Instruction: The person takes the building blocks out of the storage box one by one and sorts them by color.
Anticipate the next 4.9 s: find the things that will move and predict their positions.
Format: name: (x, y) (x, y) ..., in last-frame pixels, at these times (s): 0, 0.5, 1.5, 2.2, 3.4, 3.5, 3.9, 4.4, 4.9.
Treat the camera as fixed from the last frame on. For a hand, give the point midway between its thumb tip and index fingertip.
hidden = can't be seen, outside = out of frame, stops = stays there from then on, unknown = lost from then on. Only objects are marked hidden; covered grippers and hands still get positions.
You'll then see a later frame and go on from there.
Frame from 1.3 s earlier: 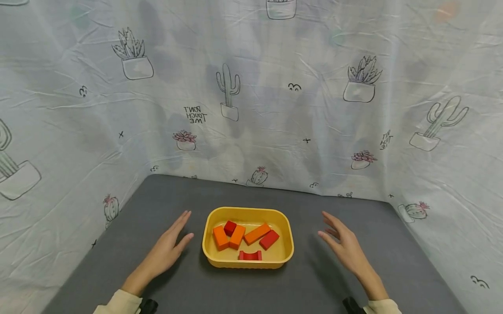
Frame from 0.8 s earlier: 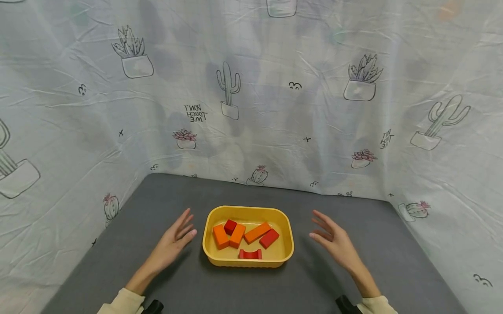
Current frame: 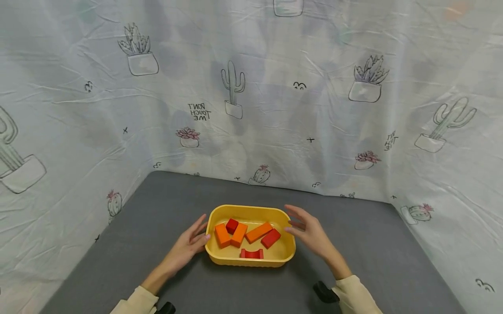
long orange block: (259, 232) (259, 232) (259, 232) (257, 235) (253, 240) (253, 239) (256, 237) (269, 230) (284, 223)
right hand: (282, 220) (264, 224) (261, 228) (262, 233) (259, 238) (259, 237) (262, 235) (278, 229) (292, 224)

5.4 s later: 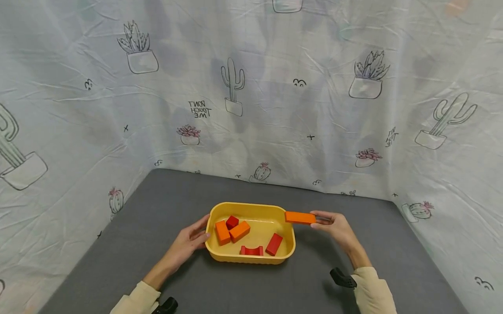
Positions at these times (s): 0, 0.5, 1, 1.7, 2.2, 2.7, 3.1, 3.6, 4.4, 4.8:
long orange block: (300, 217) (311, 221) (311, 226) stops
right hand: (309, 220) (321, 224) (320, 228) (319, 230) (320, 230) (320, 225) (314, 219) (303, 216) (282, 210) (269, 214)

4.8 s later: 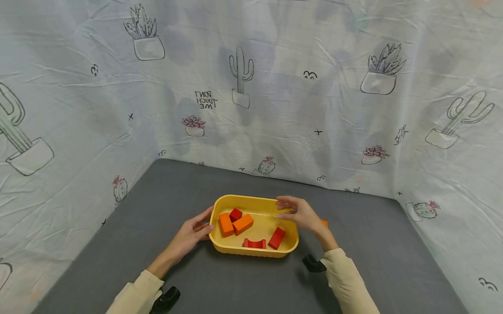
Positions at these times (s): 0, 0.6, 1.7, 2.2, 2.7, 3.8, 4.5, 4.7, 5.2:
short orange block: (243, 224) (243, 224) (243, 224) (243, 225) (243, 223) (261, 215) (284, 211) (288, 211) (307, 213)
right hand: (274, 209) (255, 218) (243, 225) (244, 225) (245, 223) (264, 215) (288, 211) (291, 212) (311, 214)

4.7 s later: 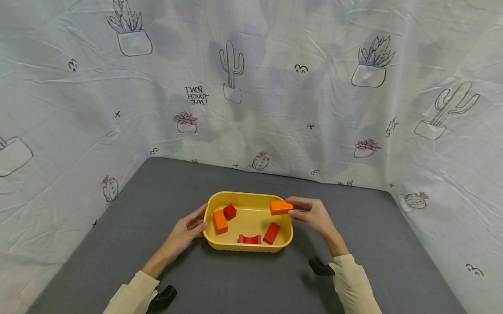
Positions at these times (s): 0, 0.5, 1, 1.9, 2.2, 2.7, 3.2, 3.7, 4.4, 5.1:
short orange block: (281, 207) (300, 208) (315, 211) (334, 220) stops
right hand: (285, 208) (304, 209) (320, 213) (339, 220) (338, 220) (338, 221) (337, 220) (332, 212) (311, 202) (283, 201)

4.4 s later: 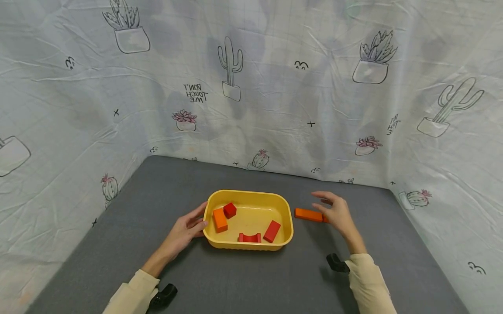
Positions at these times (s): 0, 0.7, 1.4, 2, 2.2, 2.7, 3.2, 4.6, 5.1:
short orange block: (220, 220) (220, 220) (220, 220) (220, 220) (220, 220) (221, 218) (223, 217) (238, 212) (250, 211)
right hand: (312, 201) (284, 200) (256, 204) (231, 217) (224, 222) (217, 227) (223, 223) (242, 215) (254, 214)

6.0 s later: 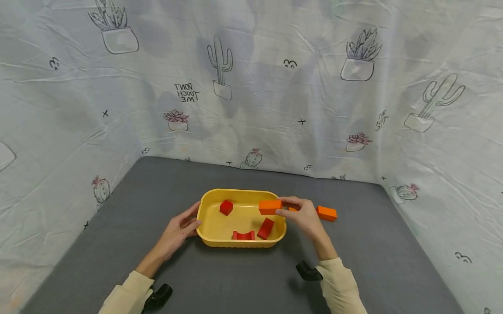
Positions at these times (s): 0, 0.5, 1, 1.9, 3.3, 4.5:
short orange block: (270, 207) (296, 206) (317, 207) (347, 208) (347, 216) (346, 216)
right hand: (275, 207) (301, 206) (322, 209) (353, 211) (352, 217) (353, 218)

